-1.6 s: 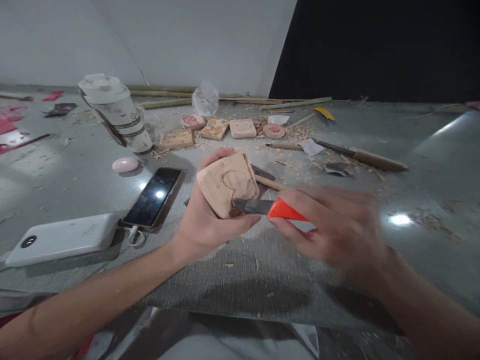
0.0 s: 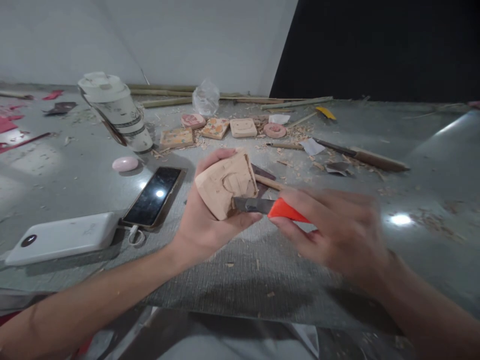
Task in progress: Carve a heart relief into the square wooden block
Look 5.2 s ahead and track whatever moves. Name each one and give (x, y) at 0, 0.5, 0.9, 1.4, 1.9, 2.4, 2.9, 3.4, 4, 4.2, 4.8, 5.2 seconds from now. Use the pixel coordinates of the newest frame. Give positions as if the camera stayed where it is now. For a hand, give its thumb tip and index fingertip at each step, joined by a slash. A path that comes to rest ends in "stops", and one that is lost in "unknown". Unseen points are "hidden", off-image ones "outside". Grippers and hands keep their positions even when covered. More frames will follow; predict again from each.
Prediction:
square wooden block with heart carving: (226, 184) (225, 185) (226, 184) (225, 185) (227, 185) (229, 186) (230, 186) (230, 187) (205, 173) (215, 179) (238, 203) (217, 222)
orange utility knife: (284, 210) (284, 209) (285, 211) (284, 211) (284, 211) (284, 211) (283, 211) (283, 211) (274, 215) (286, 219) stops
wooden-handled hammer: (275, 185) (275, 185) (275, 185) (275, 185) (275, 185) (275, 185) (275, 185) (275, 185) (275, 185) (282, 186) (330, 157) (324, 145)
left hand: (274, 223)/(243, 157) (270, 218)/(247, 155) (272, 220)/(238, 154) (272, 221)/(240, 154) (270, 220)/(242, 156) (269, 221)/(241, 157) (269, 223)/(242, 159) (268, 215)/(246, 156) (205, 164)/(207, 157) (212, 173)/(211, 161) (237, 201)/(224, 185) (213, 217)/(217, 208)
right hand: (274, 213)/(281, 203) (275, 209)/(284, 205) (276, 211)/(281, 204) (275, 210)/(283, 204) (275, 212)/(281, 204) (275, 211)/(283, 205) (276, 211)/(279, 205) (274, 212)/(277, 205) (266, 213)/(280, 222) (273, 196)/(287, 206) (287, 163)/(295, 158) (284, 150)/(288, 142)

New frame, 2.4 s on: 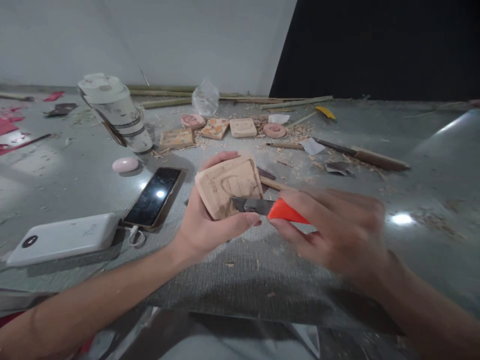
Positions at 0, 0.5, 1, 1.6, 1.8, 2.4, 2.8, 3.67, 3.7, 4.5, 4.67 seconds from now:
square wooden block with heart carving: (229, 186) (229, 187) (230, 188) (205, 173) (215, 179) (238, 204) (217, 222) stops
wooden-handled hammer: (275, 185) (275, 185) (275, 185) (275, 185) (281, 186) (329, 157) (323, 145) (190, 176) (190, 177) (234, 122) (233, 122)
small wooden-handled chisel: (285, 145) (285, 145) (285, 145) (285, 145) (285, 145) (285, 145) (287, 137) (220, 192) (220, 193) (217, 201) (217, 203)
left hand: (268, 221)/(240, 158) (268, 223)/(242, 159) (267, 215)/(246, 156) (205, 164)/(206, 157) (212, 173)/(210, 161) (237, 201)/(224, 186) (213, 217)/(217, 209) (223, 214)/(224, 221) (223, 215)/(223, 222) unknown
right hand: (275, 211)/(282, 205) (276, 211)/(279, 205) (274, 212)/(277, 205) (266, 213)/(280, 222) (273, 195)/(287, 205) (287, 163)/(295, 157) (284, 150)/(288, 141) (216, 197)/(231, 196) (212, 196)/(230, 195) (234, 132)/(253, 160) (235, 133)/(255, 162)

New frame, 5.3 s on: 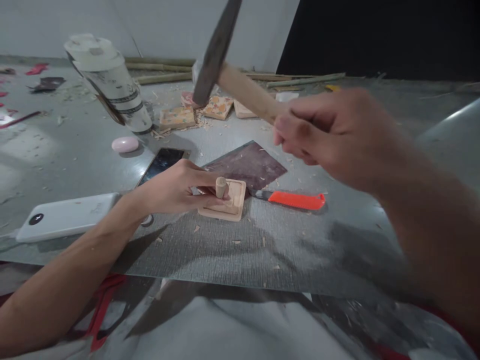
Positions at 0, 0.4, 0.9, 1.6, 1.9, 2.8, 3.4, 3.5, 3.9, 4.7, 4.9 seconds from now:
wooden-handled hammer: (255, 98) (289, 168) (297, 161) (322, 101) (286, 153) (279, 158) stops
small wooden-handled chisel: (221, 189) (214, 193) (207, 197) (207, 198) (210, 183) (207, 165) (200, 167) (204, 167) (201, 168) (206, 165) (207, 164)
left hand: (228, 200)/(220, 203) (225, 199)/(223, 203) (228, 199)/(220, 204) (232, 201)/(218, 203) (234, 190)/(214, 197) (228, 177)/(208, 194) (219, 169)/(212, 189) (223, 179)/(211, 193) (217, 164)/(211, 175) (222, 164)/(219, 164) (219, 171)/(224, 163)
right hand: (271, 124)/(287, 153) (316, 180)/(359, 209) (327, 175)/(361, 210) (319, 142)/(343, 167) (277, 151)/(283, 159) (223, 220)/(228, 190) (227, 219)/(228, 191) stops

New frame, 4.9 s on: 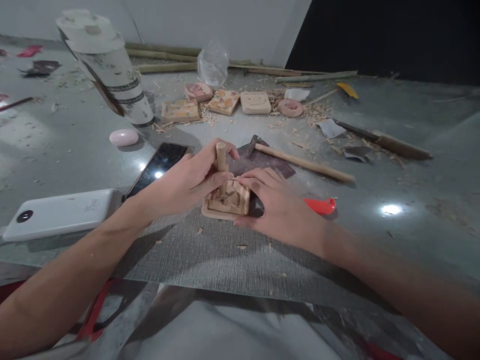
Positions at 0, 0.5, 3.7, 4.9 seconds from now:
wooden-handled hammer: (295, 160) (295, 160) (289, 158) (311, 126)
small wooden-handled chisel: (222, 166) (220, 174) (215, 181) (220, 185)
left hand: (227, 171)/(232, 163) (232, 186)/(220, 187) (230, 195)/(218, 195) (233, 198)/(215, 199)
right hand: (233, 221)/(234, 188) (231, 222)/(232, 189) (287, 158)/(283, 160) (330, 138)/(354, 166)

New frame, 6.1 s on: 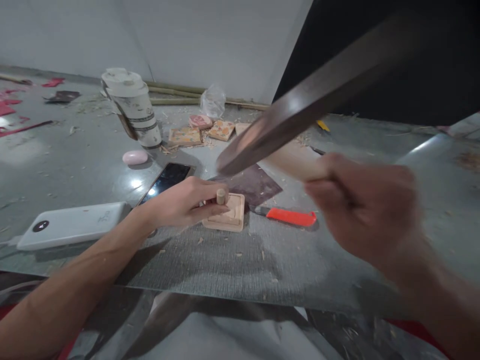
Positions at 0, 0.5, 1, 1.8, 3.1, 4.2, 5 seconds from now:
wooden-handled hammer: (294, 162) (259, 186) (261, 177) (266, 183) stops
small wooden-handled chisel: (222, 198) (222, 201) (219, 188) (225, 212) (210, 185) (213, 189) (214, 186)
left hand: (229, 209)/(219, 212) (228, 208)/(218, 212) (228, 197)/(218, 207) (233, 215)/(222, 221) (222, 183)/(214, 194) (225, 186)/(215, 195) (225, 194)/(218, 201)
right hand: (292, 181)/(319, 205) (283, 188)/(312, 210) (251, 181)/(260, 185) (228, 235)/(233, 205) (232, 231)/(232, 205) (232, 229)/(228, 200) (230, 230)/(228, 199)

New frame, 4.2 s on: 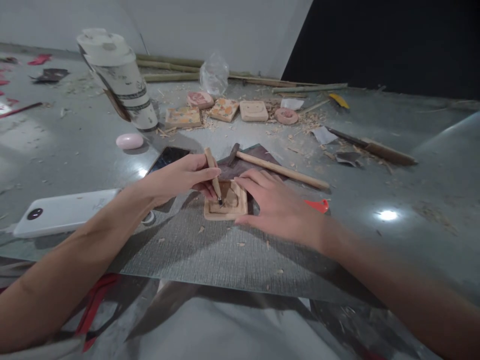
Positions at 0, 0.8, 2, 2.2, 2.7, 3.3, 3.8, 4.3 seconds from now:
wooden-handled hammer: (275, 168) (275, 168) (275, 168) (272, 166) (284, 140) (291, 124) (278, 164) (278, 164)
small wooden-handled chisel: (214, 174) (214, 170) (214, 191) (214, 191) (217, 189) (217, 185) (213, 172) (211, 191)
left hand: (227, 171)/(216, 180) (226, 179)/(218, 187) (223, 203)/(216, 211) (225, 204)/(218, 212) (228, 204)/(213, 208) (227, 202)/(217, 207) (228, 177)/(220, 190) (226, 206)/(217, 210)
right hand: (235, 217)/(230, 186) (233, 218)/(231, 185) (265, 163)/(266, 154) (267, 163)/(271, 168) (308, 148)/(327, 177) (296, 142)/(311, 159) (239, 208)/(239, 170) (235, 220)/(230, 184)

